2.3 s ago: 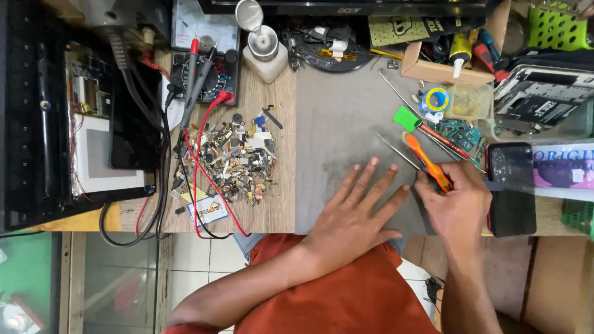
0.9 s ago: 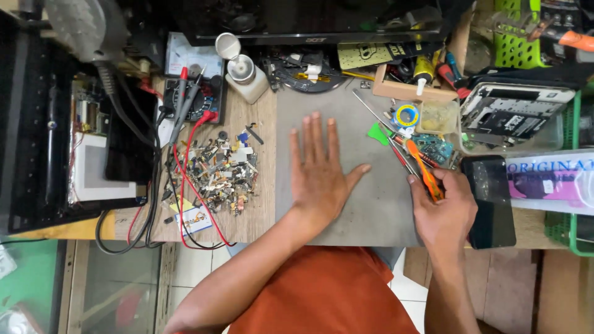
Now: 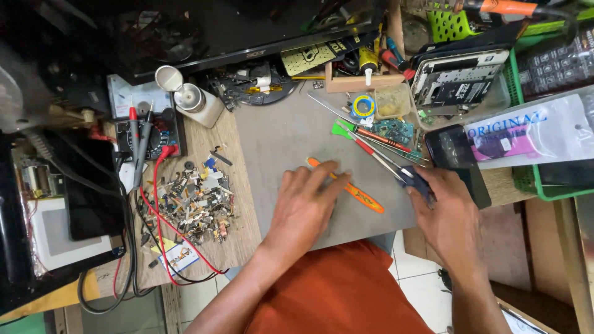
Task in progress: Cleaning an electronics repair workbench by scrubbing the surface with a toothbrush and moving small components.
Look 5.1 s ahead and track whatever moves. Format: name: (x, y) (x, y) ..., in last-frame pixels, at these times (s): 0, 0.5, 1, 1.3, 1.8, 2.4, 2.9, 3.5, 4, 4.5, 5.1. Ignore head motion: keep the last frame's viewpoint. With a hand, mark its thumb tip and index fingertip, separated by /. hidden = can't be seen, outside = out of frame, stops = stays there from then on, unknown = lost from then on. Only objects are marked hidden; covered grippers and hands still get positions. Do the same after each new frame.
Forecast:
orange toothbrush: (346, 186) (342, 179) (328, 148) (324, 131) (306, 130) (275, 129) (296, 141) (306, 167) (308, 193) (291, 202) (309, 224)
left hand: (327, 191)/(344, 173) (336, 189)/(347, 180) (226, 211)/(222, 201) (233, 220)/(233, 210) (231, 224)/(232, 215) (220, 231)/(221, 223) (218, 231)/(218, 223) (220, 231)/(222, 224) (222, 227)/(230, 211) (174, 248)/(180, 231) (191, 245)/(200, 228)
right hand: (414, 192)/(416, 167) (359, 204)/(362, 188) (345, 166)/(331, 152) (337, 158)/(326, 145) (315, 151)/(303, 142) (293, 139)/(279, 133) (312, 162)/(299, 154) (331, 182)/(314, 176) (338, 195)/(322, 183) (317, 208)/(297, 202) (334, 232)/(314, 220)

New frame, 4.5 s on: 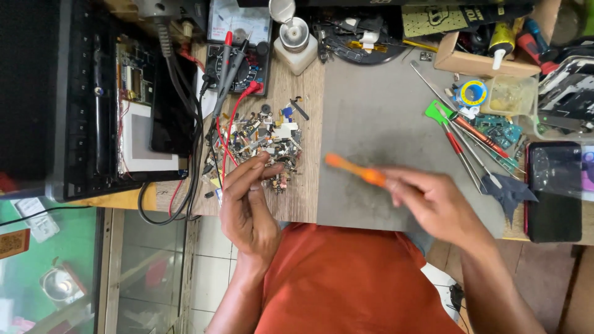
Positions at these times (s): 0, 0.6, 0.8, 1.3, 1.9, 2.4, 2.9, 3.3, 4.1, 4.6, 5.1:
orange toothbrush: (362, 173) (372, 200) (385, 195) (371, 246) (494, 239) (416, 268) (468, 219) (461, 187) (458, 157) (436, 152) (448, 119)
left hand: (250, 183)/(264, 169) (267, 185)/(281, 172) (286, 184)/(298, 168) (296, 185)/(307, 172) (380, 203)/(395, 180) (393, 222)/(400, 182) (378, 262)/(390, 216) (381, 240)/(389, 213) (383, 228)/(392, 207) (381, 223)/(389, 204) (376, 222)/(384, 203)
right hand: (389, 186)/(368, 174) (398, 216)/(378, 198) (415, 213)/(406, 191) (399, 261)/(383, 240) (480, 273)/(475, 255) (457, 291)/(447, 270) (475, 252)/(475, 230) (470, 212)/(470, 188) (469, 181)/(465, 160) (458, 175)/(448, 154) (464, 144)/(454, 125)

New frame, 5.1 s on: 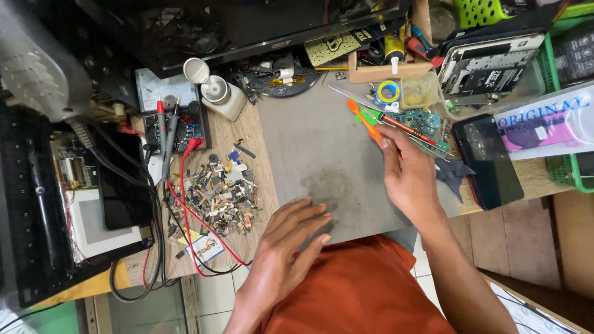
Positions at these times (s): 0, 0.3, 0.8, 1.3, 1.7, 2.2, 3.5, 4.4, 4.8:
orange toothbrush: (369, 127) (365, 130) (363, 141) (354, 202) (403, 186) (405, 182) (435, 172) (415, 173) (396, 209)
red-handled tweezers: (396, 147) (396, 147) (396, 147) (396, 147) (396, 147) (396, 147) (381, 159) (351, 136) (361, 138)
left hand: (327, 238)/(329, 218) (323, 237)/(326, 217) (323, 236)/(326, 217) (336, 235)/(339, 216) (335, 233)/(338, 217) (341, 235)/(344, 218) (352, 145)/(366, 140) (331, 136)/(325, 138) (346, 137)/(336, 138)
right hand: (389, 145)/(377, 130) (388, 146)/(375, 132) (374, 166)/(359, 153) (384, 208)/(365, 196) (411, 214)/(396, 199) (430, 197)/(418, 181) (457, 186)/(440, 175) (435, 194)/(422, 178) (423, 219)/(411, 202)

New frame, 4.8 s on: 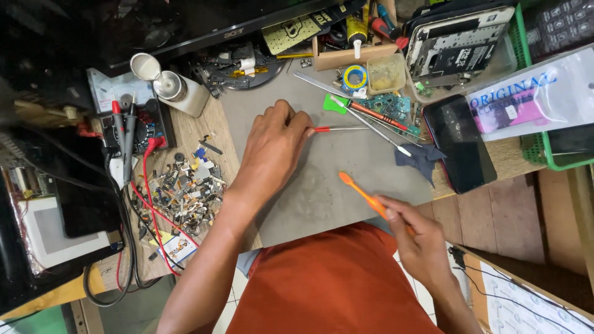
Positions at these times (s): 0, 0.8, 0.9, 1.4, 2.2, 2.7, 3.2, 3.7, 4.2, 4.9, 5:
orange toothbrush: (370, 199) (372, 189) (336, 235) (365, 173) (244, 165) (179, 141) (192, 140) (214, 153) (234, 170) stops
red-handled tweezers: (333, 128) (336, 118) (330, 116) stops
left hand: (312, 129)/(304, 129) (299, 118)/(303, 115) (298, 128)/(298, 119) (340, 202)/(318, 162) (236, 258)/(234, 246) (196, 226)/(191, 218) (208, 153)/(188, 137) (215, 157)/(194, 134) (253, 207)/(249, 193) (213, 200)/(198, 181) (219, 199)/(201, 176)
right hand: (397, 208)/(385, 191) (400, 208)/(391, 191) (382, 232)/(369, 220) (393, 178)/(406, 159) (303, 155)/(300, 141) (248, 129)/(236, 111) (260, 131)/(249, 115) (279, 145)/(267, 137) (296, 147)/(285, 125) (231, 191)/(204, 157) (227, 190)/(204, 155)

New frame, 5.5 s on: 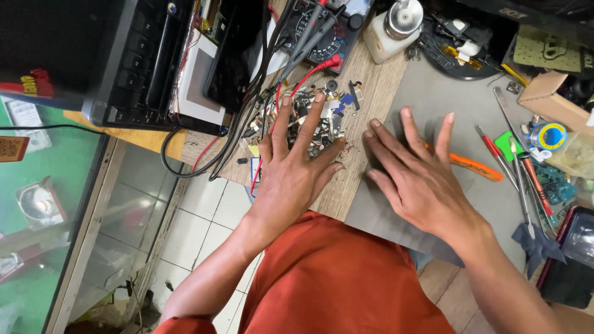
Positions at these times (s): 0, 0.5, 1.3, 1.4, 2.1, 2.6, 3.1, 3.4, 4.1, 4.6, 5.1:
left hand: (339, 166)/(343, 141) (327, 170)/(333, 149) (324, 176)/(328, 166) (324, 174)/(327, 167) (339, 159)/(338, 162) (349, 169)/(352, 163) (349, 169)/(347, 158) (327, 175)/(328, 167) (311, 171)/(311, 172) (311, 169)/(314, 157) (313, 154)/(313, 152)
right hand: (370, 172)/(369, 130) (382, 171)/(378, 130) (372, 191)/(364, 165) (382, 190)/(378, 172) (381, 187)/(379, 181) (392, 192)/(390, 187) (405, 198)/(403, 192) (394, 192)/(391, 185) (317, 177)/(322, 174) (332, 159)/(335, 159) (345, 184)/(344, 183)

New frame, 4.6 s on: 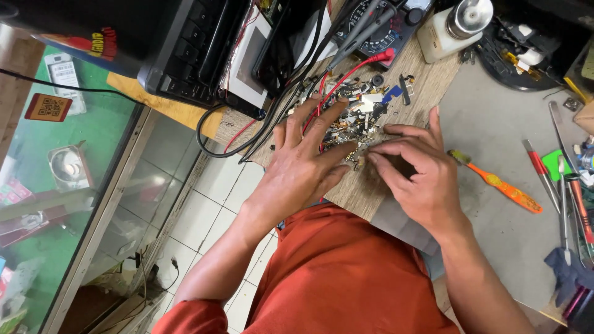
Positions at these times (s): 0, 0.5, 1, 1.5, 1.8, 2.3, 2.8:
red and black multimeter leads: (320, 104) (320, 104) (320, 104) (304, 121) (298, 117) (294, 116) (295, 125)
left hand: (348, 162)/(352, 149) (351, 147)/(351, 145) (339, 187)/(313, 182) (296, 169)/(292, 171) (282, 156)/(282, 157) (282, 151)/(280, 148) (327, 225)/(329, 207)
right hand: (371, 154)/(373, 155) (380, 181)/(379, 180) (351, 186)/(347, 169) (344, 179)/(333, 158) (327, 185)/(313, 163) (350, 182)/(364, 185) (411, 168)/(424, 173)

